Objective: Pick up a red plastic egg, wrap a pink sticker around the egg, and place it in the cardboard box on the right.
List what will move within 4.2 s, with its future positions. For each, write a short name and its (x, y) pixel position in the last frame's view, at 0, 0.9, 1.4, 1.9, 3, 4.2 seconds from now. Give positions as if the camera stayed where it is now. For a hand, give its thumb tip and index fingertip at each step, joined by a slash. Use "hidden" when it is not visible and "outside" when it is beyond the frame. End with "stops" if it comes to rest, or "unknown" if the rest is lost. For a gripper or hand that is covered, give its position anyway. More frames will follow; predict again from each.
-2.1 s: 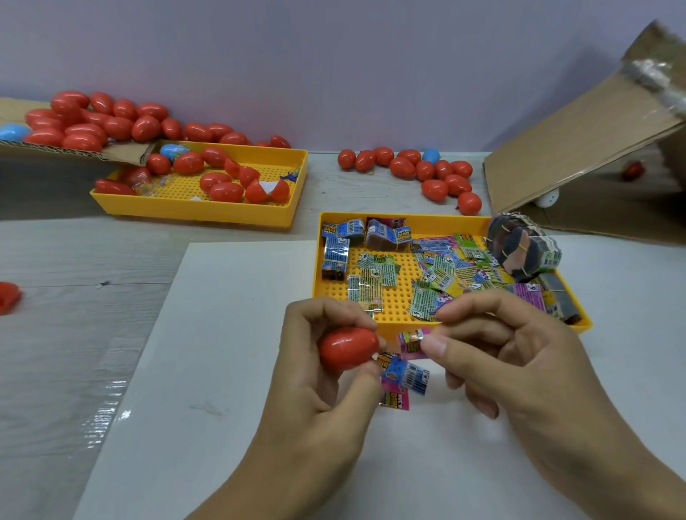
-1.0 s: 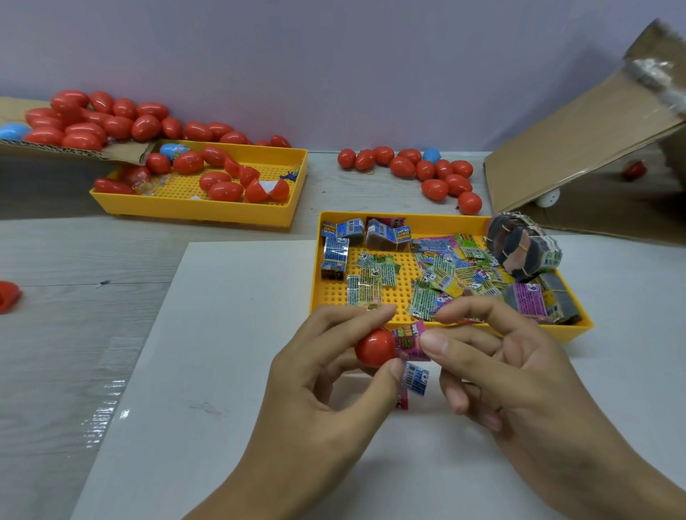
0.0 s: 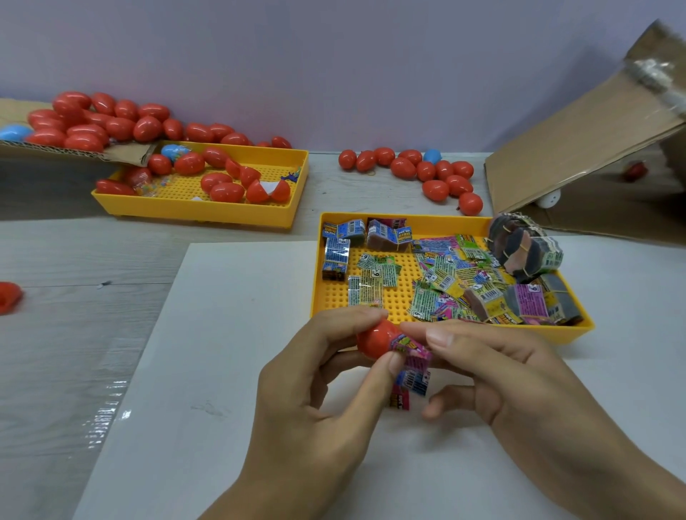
red plastic egg: (378, 339) (373, 334) (370, 329) (367, 324) (384, 342) (409, 353)
pink sticker sleeve: (412, 352) (408, 346) (423, 363) (403, 344) (420, 356) (432, 369)
left hand: (392, 359)/(382, 307) (386, 351)/(380, 292) unknown
right hand: (421, 346)/(396, 332) (424, 368)/(395, 351) (438, 361)/(386, 351) (419, 351)/(401, 329) (452, 360)/(394, 333) (427, 335)/(383, 350)

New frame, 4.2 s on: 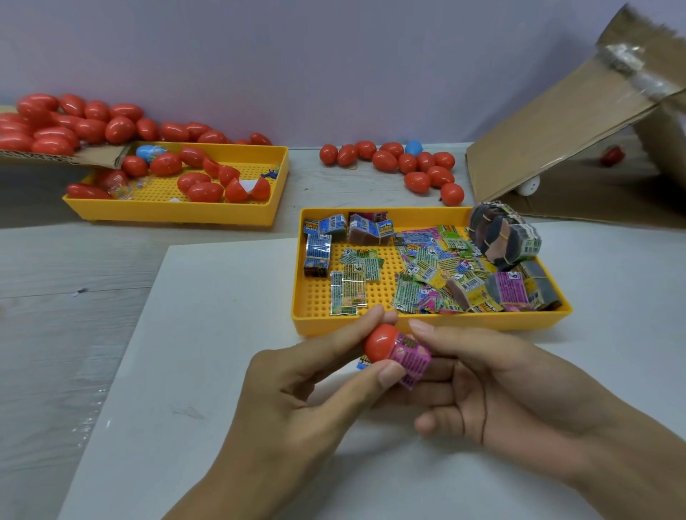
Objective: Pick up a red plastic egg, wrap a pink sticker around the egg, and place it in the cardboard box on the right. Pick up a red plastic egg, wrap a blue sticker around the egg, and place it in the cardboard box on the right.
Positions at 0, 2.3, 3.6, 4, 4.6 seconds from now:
red plastic egg: (451, 194) (451, 194) (350, 324) (350, 342) (350, 328)
left hand: (398, 369)/(384, 294) (406, 363)/(381, 360) (376, 353)/(341, 292) (388, 362)/(348, 305) (372, 346)/(359, 300)
right hand: (403, 327)/(363, 344) (439, 264)/(415, 285) (359, 286)/(350, 372) (370, 304)/(358, 374) (375, 378)/(351, 319)

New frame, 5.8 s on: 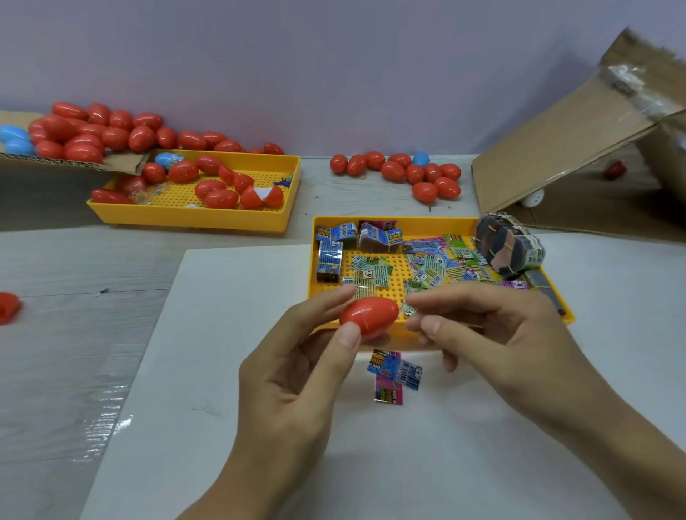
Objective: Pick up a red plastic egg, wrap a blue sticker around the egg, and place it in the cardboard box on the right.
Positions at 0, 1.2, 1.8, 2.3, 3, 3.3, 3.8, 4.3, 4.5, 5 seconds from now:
red plastic egg: (369, 315) (333, 363) (320, 366) (324, 366) (339, 378) (328, 369) (338, 376) (338, 375) (340, 376) (358, 354)
blue sticker sleeve: (394, 369) (385, 334) (409, 318) (383, 335) (409, 347) (398, 335) (402, 363) (401, 362) (400, 361) (402, 336)
left hand: (351, 333)/(358, 286) (394, 341)/(388, 357) (383, 333)/(387, 335) (383, 342)/(383, 345) (396, 365)/(400, 361) (379, 349)/(379, 356) (393, 355)/(392, 357) (388, 361)/(388, 361) (392, 363)/(393, 357) (391, 367)/(386, 333)
right hand: (419, 327)/(405, 305) (408, 351)/(395, 340) (441, 333)/(477, 345) (422, 345)/(398, 319) (419, 363)/(416, 350) (403, 355)/(406, 341) (390, 368)/(402, 397) (419, 362)/(413, 379) (408, 355)/(409, 380) (420, 346)/(409, 350)

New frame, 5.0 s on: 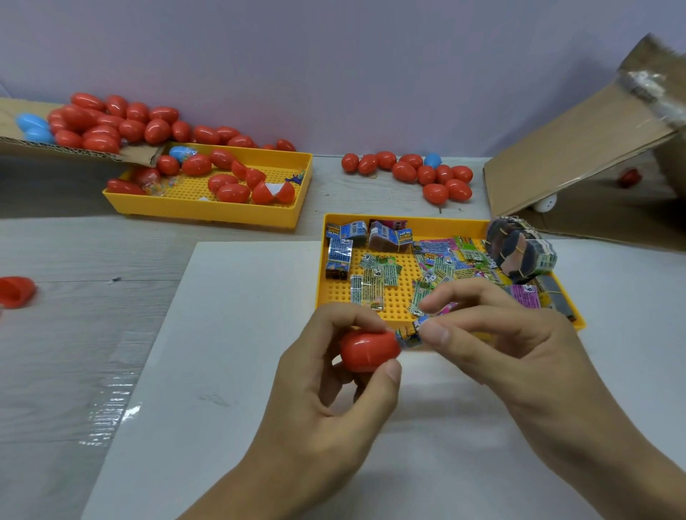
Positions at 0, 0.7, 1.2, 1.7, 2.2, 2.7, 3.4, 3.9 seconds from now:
red plastic egg: (370, 350) (377, 346) (379, 341) (376, 335) (395, 344) (390, 338) (395, 338) (404, 342)
blue sticker sleeve: (413, 333) (408, 341) (408, 339) (410, 337) (425, 359) (420, 352) (426, 350) (430, 354)
left hand: (401, 364)/(397, 330) (408, 365)/(396, 318) (408, 368)/(396, 303) (394, 354)/(382, 306) (408, 366)/(406, 317) (399, 354)/(388, 298) (404, 358)/(385, 289) (409, 368)/(393, 300)
right hand: (431, 344)/(419, 348) (417, 344)/(411, 373) (422, 339)/(425, 384) (432, 299)/(400, 336) (404, 348)/(426, 339) (423, 333)/(403, 353) (409, 339)/(382, 342) (426, 329)/(390, 340)

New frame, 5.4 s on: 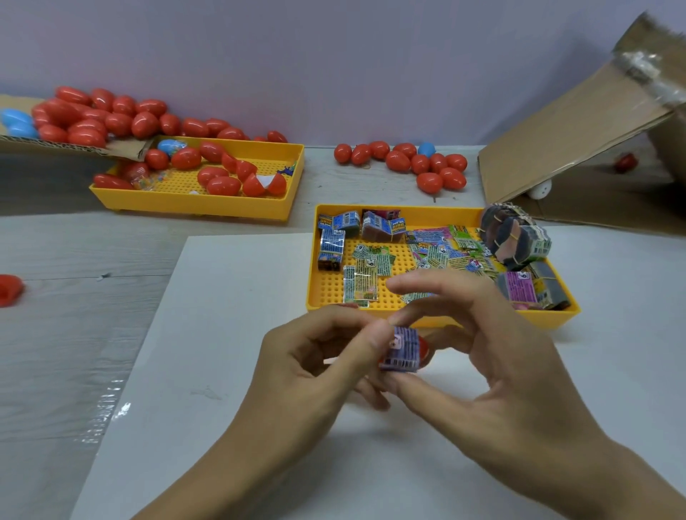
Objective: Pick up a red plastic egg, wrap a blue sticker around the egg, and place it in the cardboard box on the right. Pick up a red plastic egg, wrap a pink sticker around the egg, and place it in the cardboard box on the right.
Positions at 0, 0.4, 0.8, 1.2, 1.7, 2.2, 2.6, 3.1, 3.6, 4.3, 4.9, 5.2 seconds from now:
red plastic egg: (403, 348) (392, 321) (524, 199) outside hidden hidden hidden hidden hidden hidden hidden hidden
blue sticker sleeve: (400, 348) (398, 322) (526, 193) hidden hidden hidden hidden hidden hidden hidden hidden hidden
red plastic egg: (430, 182) (430, 182) (430, 182) (430, 182) (429, 180) (384, 166) (340, 297) (387, 322) (382, 310) (380, 314) (381, 317) (368, 331)
left hand: (378, 328)/(394, 329) (389, 342)/(367, 264) (389, 351)/(374, 323) (391, 357)/(384, 346) (387, 346)/(379, 340) (376, 331)/(369, 318) (367, 325)/(330, 259) (390, 342)/(383, 300) (352, 313)/(366, 302) (357, 305)/(367, 306) (362, 303)/(366, 304) (359, 297)/(368, 311)
right hand: (385, 370)/(395, 279) (401, 339)/(394, 305) (518, 221)/(552, 162) outside (425, 184)/(421, 168) (388, 165)/(390, 150) (355, 305)/(335, 298) (395, 274)/(398, 350) (399, 289)/(389, 341) (393, 289)/(383, 340) (394, 293)/(384, 347) (379, 314)/(356, 369)

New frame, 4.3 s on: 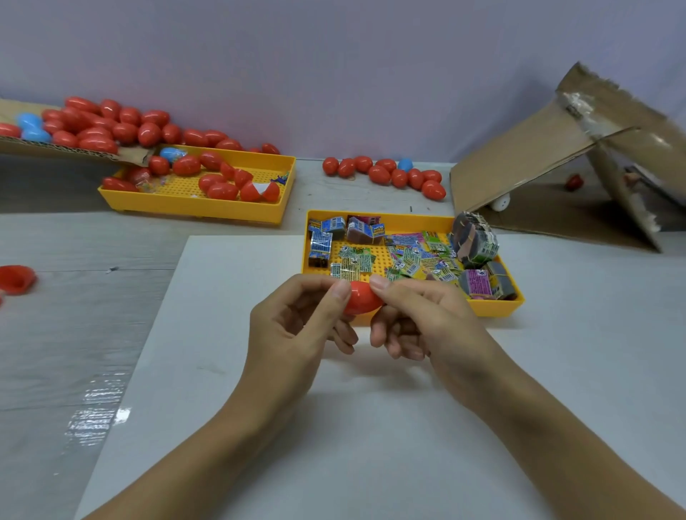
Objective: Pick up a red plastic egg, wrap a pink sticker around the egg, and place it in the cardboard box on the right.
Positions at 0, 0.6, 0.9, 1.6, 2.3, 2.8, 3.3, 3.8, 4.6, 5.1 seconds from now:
red plastic egg: (361, 297) (362, 300) (350, 313) (360, 289) (362, 305) (391, 272) (386, 278) (366, 290) (338, 303) (330, 317)
pink sticker sleeve: hidden hidden hidden hidden hidden hidden (324, 267) (368, 300) (369, 300) (357, 290)
left hand: (342, 289)/(351, 291) (346, 286)/(350, 289) (345, 281)/(351, 293) (349, 305)/(354, 267) (362, 298)/(370, 298) (277, 268)/(271, 261) (326, 273)/(333, 269) (365, 306)/(375, 294) (325, 295)/(359, 293) (383, 318)/(373, 299)
right hand: (371, 273)/(363, 314) (372, 278)/(364, 321) (361, 299)/(340, 345) (372, 309)/(363, 278) (375, 277)/(367, 326) (410, 245)/(389, 295) (403, 252)/(384, 299) (376, 268)/(375, 314) (382, 288)/(396, 313) (369, 294)/(378, 304)

